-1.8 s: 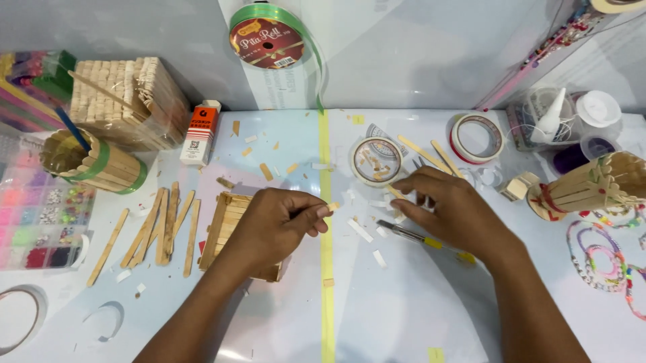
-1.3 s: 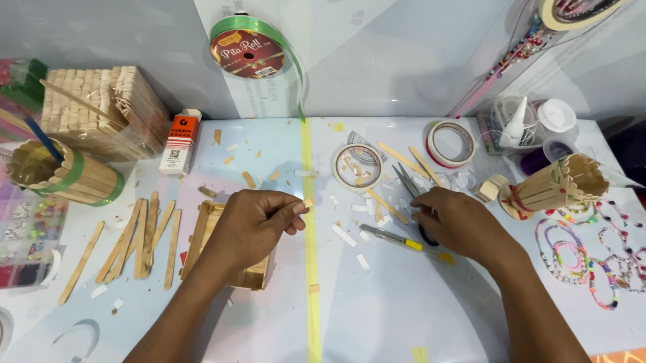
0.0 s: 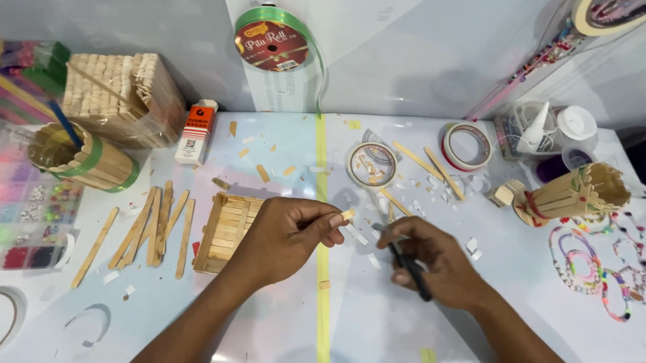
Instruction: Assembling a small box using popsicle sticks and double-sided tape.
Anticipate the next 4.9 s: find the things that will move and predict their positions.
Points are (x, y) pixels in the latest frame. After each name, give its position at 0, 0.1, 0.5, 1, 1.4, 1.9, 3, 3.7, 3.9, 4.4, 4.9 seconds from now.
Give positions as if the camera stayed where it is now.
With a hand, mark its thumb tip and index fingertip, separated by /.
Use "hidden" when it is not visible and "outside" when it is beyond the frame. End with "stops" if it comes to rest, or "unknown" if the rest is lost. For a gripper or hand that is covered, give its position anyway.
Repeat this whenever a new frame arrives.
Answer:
black-handled scissors: (402, 258) (384, 250) (372, 247) (372, 245) (371, 244) (369, 242) (379, 240) (404, 196) (404, 195) (406, 203) (406, 203)
wooden popsicle stick: (346, 215) (347, 216) (348, 218) (348, 218) (348, 217) (347, 215) (349, 215) (334, 200) (336, 202) (343, 210) (346, 223)
left hand: (341, 217)/(344, 229) (342, 219)/(348, 229) (342, 220)/(351, 226) (342, 218)/(351, 227) (343, 219)/(352, 228) (343, 218)/(351, 225) (345, 219)/(351, 225) (324, 203)/(336, 208) (325, 204)/(337, 209) (330, 213)/(342, 215) (326, 226)/(339, 227)
right hand: (393, 276)/(391, 239) (377, 278)/(377, 245) (369, 276)/(365, 245) (368, 277)/(364, 243) (366, 275)/(365, 242) (362, 272)/(363, 241) (370, 270)/(373, 237) (418, 224)/(421, 199) (416, 221)/(421, 205) (382, 201)/(373, 197) (354, 225)/(352, 229)

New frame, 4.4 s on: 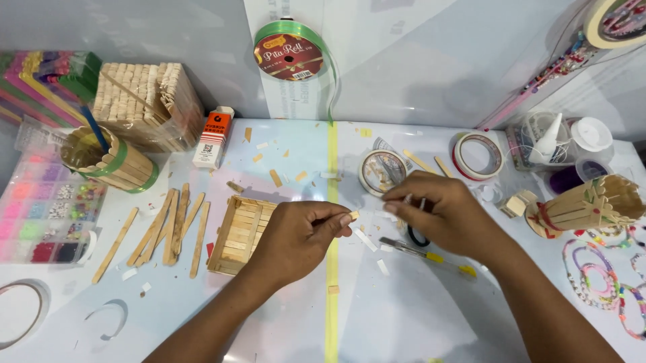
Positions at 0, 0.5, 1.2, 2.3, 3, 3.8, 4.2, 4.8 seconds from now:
black-handled scissors: (415, 230) (415, 230) (415, 230) (415, 230) (412, 214) (390, 235) (372, 245) (360, 227)
wooden popsicle stick: (353, 215) (356, 228) (344, 168) (385, 186) (374, 183) (358, 162) (359, 164) (377, 180)
left hand: (341, 217)/(353, 220) (337, 231)/(349, 232) (357, 215)/(358, 211) (347, 211)/(352, 210) (333, 199)/(337, 209) (317, 184)/(321, 188) (317, 186)/(322, 188) (335, 198)/(339, 201)
right hand: (392, 208)/(384, 203) (364, 230)/(362, 233) (359, 219)/(360, 223) (358, 207)/(357, 213) (419, 240)/(420, 210) (397, 265)/(387, 237) (374, 280)/(360, 239) (360, 259)/(348, 220)

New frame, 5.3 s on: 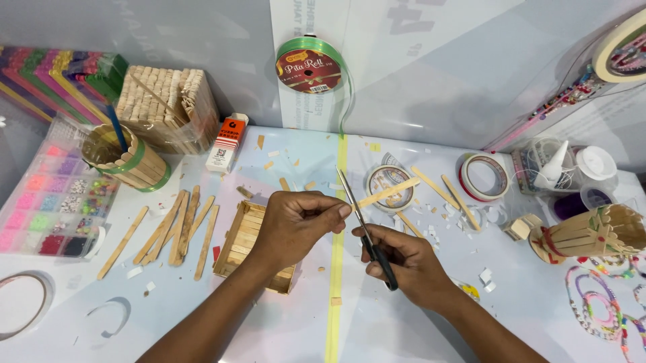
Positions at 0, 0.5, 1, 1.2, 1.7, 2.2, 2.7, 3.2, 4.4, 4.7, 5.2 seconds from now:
black-handled scissors: (369, 238) (369, 237) (361, 253) (358, 257) (389, 239) (407, 208) (409, 211) hidden (429, 214) stops
wooden popsicle stick: (388, 193) (386, 191) (374, 215) (326, 175) (326, 175) (326, 175) (326, 175) (326, 175) (326, 175) (326, 177) (330, 185)
short popsicle stick piece: hidden hidden hidden hidden (348, 217) (323, 190) (331, 205) (338, 213) (336, 207) (349, 199) (362, 195)
left hand: (347, 209)/(349, 214) (347, 209)/(349, 217) (348, 220)/(347, 232) (347, 227)/(345, 236) (346, 215)/(347, 220) (315, 193)/(320, 191) (326, 207)/(329, 207) (329, 214)/(333, 215) (293, 184)/(301, 178) (309, 169)/(324, 163) (323, 175)/(328, 175)
right hand: (366, 267)/(356, 234) (366, 264)/(357, 234) (361, 272)/(347, 258) (362, 273)/(343, 263) (371, 264)/(370, 238) (413, 234)/(415, 206) (420, 243)/(426, 213) (355, 220)/(344, 201) (347, 210)/(339, 205) (358, 205)/(353, 199) (372, 201)/(367, 194)

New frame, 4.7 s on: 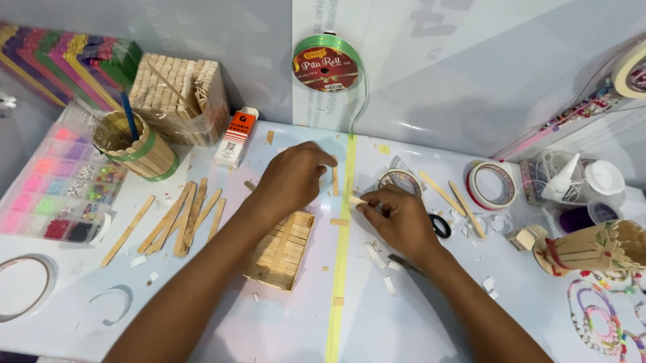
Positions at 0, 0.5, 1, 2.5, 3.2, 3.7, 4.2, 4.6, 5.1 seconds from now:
wooden popsicle stick: (335, 177) (337, 185) (362, 183) (363, 181) (346, 206) (343, 206) (343, 204) (336, 201) (339, 202)
short popsicle stick piece: (356, 201) (370, 197) (379, 188) (383, 190) (370, 216) (366, 217) (366, 217) (357, 221) (358, 221)
left hand: (318, 168)/(333, 163) (331, 175)/(335, 175) (344, 177)/(349, 179) (336, 161)/(330, 129) (367, 220)/(368, 205) (362, 220)/(362, 206) (361, 220)/(362, 207) (345, 213)/(351, 206) (347, 214)/(354, 207)
right hand: (365, 207)/(360, 201) (380, 204)/(375, 197) (384, 194)/(382, 184) (387, 196)/(386, 186) (376, 222)/(372, 210) (372, 223)/(369, 212) (370, 223)/(367, 213) (374, 225)/(361, 216) (375, 224)/(364, 218)

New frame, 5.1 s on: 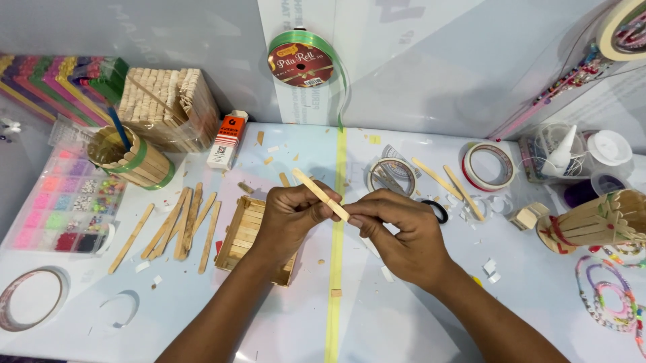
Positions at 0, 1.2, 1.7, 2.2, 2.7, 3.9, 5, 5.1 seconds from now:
black-handled scissors: (418, 202) (418, 202) (418, 202) (418, 202) (418, 202) (403, 203) (355, 234) (351, 229)
wooden popsicle stick: (321, 195) (330, 205) (339, 180) (358, 204) (365, 193) (326, 162) (348, 178) (350, 180)
short popsicle stick piece: (341, 213) (345, 227) (345, 199) (345, 206) (345, 213) (312, 174) (331, 190) (333, 193)
left hand: (332, 207)/(340, 199) (343, 224)/(350, 213) (347, 204)/(346, 203) (346, 228)/(352, 226) (340, 205)/(345, 203) (306, 181)/(310, 182) (327, 194)/(330, 192) (327, 198)/(330, 195)
right hand: (356, 214)/(344, 209) (355, 229)/(350, 235) (353, 209)/(351, 210) (357, 224)/(354, 225) (360, 203)/(362, 212) (426, 229)/(421, 198) (370, 262)/(356, 238) (368, 261)/(355, 232)

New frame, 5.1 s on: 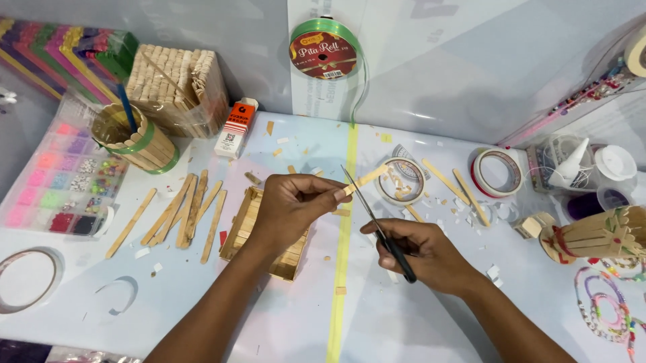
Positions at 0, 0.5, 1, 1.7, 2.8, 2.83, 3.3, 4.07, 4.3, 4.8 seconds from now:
black-handled scissors: (381, 230) (376, 222) (371, 218) (373, 219) (371, 220) (371, 221) (366, 227) (379, 223) (395, 211) (389, 211)
wooden popsicle stick: (367, 177) (370, 184) (367, 185) (369, 186) (368, 187) (368, 187) (360, 196) hidden hidden hidden
short popsicle stick piece: (348, 190) (351, 196) (347, 197) (349, 197) (348, 197) (348, 198) (342, 206) (345, 213) (346, 212) (356, 219)
left hand: (343, 195)/(345, 192) (346, 199)/(349, 200) (343, 200)/(344, 202) (346, 201)/(347, 201) (344, 202)/(345, 202) (344, 202)/(345, 203) (342, 208)/(341, 209) (341, 216)/(338, 219) (335, 216)/(339, 215) (348, 222)/(351, 218)
right hand: (378, 260)/(365, 231) (370, 248)/(358, 224) (366, 242)/(353, 225) (365, 243)/(352, 224) (365, 247)/(352, 227) (364, 247)/(352, 228) (356, 247)/(344, 236) (361, 244)/(355, 228) (395, 233)/(398, 212) (410, 237)/(408, 220)

